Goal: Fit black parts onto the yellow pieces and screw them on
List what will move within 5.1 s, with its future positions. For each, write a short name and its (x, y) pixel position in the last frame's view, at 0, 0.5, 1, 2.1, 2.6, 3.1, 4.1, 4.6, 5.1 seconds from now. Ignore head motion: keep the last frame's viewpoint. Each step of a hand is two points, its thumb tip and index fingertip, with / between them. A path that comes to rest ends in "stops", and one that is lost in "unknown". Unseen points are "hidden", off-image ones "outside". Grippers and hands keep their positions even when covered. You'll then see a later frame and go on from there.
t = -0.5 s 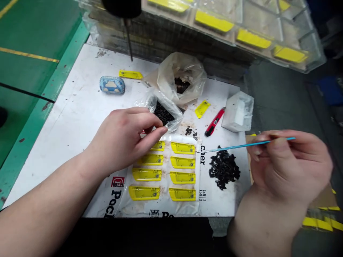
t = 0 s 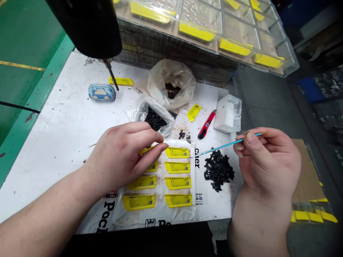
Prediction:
thin blue brush: (228, 145) (230, 142) (227, 142) (227, 142) (251, 134) (272, 122) (296, 128) (232, 155) (223, 153)
right hand: (244, 134)/(251, 133) (241, 134)/(251, 132) (240, 135)/(250, 133) (240, 134)/(248, 133) (282, 130)/(288, 133) (284, 130)/(285, 124) outside (250, 145)/(251, 142) (239, 143)/(243, 139)

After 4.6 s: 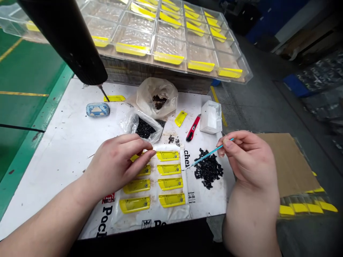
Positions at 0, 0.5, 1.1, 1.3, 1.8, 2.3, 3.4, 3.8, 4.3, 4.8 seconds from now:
thin blue brush: (211, 153) (205, 152) (205, 156) (215, 151) (243, 124) (240, 126) (251, 130) (220, 157) (207, 165) (205, 162)
right hand: (222, 142)/(225, 140) (216, 142)/(219, 138) (214, 145)/(218, 142) (231, 139)/(234, 138) (256, 126)/(261, 130) (247, 132)/(255, 135) (270, 134)/(281, 141) (243, 142)/(244, 141) (217, 153)/(220, 149) (215, 152)/(218, 147)

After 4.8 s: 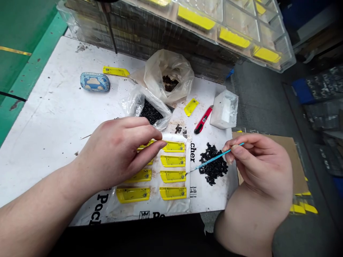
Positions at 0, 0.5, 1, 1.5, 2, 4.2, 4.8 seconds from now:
thin blue brush: (216, 158) (223, 168) (211, 172) (212, 175) (213, 180) (258, 145) (254, 139)
right hand: (230, 148)/(234, 144) (237, 156)/(239, 151) (221, 160)/(223, 155) (227, 166)/(229, 160) (228, 173)/(230, 169) (272, 166)/(271, 159) (270, 154)/(265, 151)

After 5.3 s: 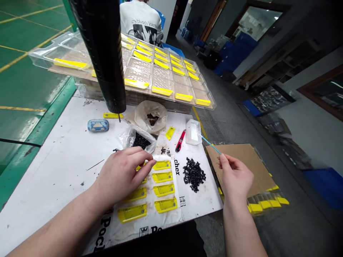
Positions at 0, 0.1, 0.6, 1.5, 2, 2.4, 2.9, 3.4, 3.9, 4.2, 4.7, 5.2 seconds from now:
thin blue brush: (212, 146) (213, 145) (211, 152) (210, 145) (209, 151) (207, 143) (211, 152) (220, 141) (229, 140) (220, 143) stops
right hand: (221, 153)/(221, 154) (224, 154)/(222, 155) (219, 159)/(218, 162) (218, 153)/(214, 159) (216, 160)/(215, 165) (212, 149)/(211, 152) (216, 162)/(216, 164) (230, 149)/(231, 150) (244, 144)/(249, 145) (228, 147)/(231, 144) (227, 142)/(229, 140) (231, 143)/(233, 141)

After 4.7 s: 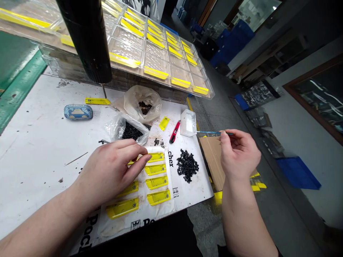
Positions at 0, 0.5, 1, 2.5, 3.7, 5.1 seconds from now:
thin blue brush: (214, 133) (216, 135) (213, 129) (203, 134) (209, 121) (207, 128)
right hand: (223, 133)/(224, 132) (227, 134)/(228, 133) (222, 128)/(225, 129) (207, 136)/(208, 132) (216, 124)/(217, 121) (213, 130)/(214, 128)

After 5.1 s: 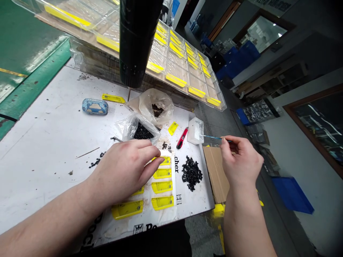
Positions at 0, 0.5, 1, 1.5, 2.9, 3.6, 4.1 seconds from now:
thin blue brush: (217, 138) (218, 138) (213, 142) (214, 145) (220, 143) (210, 145) (207, 146)
right hand: (224, 141)/(224, 139) (224, 141)/(224, 140) (218, 140)/(221, 148) (220, 144)/(226, 160) (226, 152)/(227, 149) (213, 153)/(214, 151) (203, 182)/(212, 177)

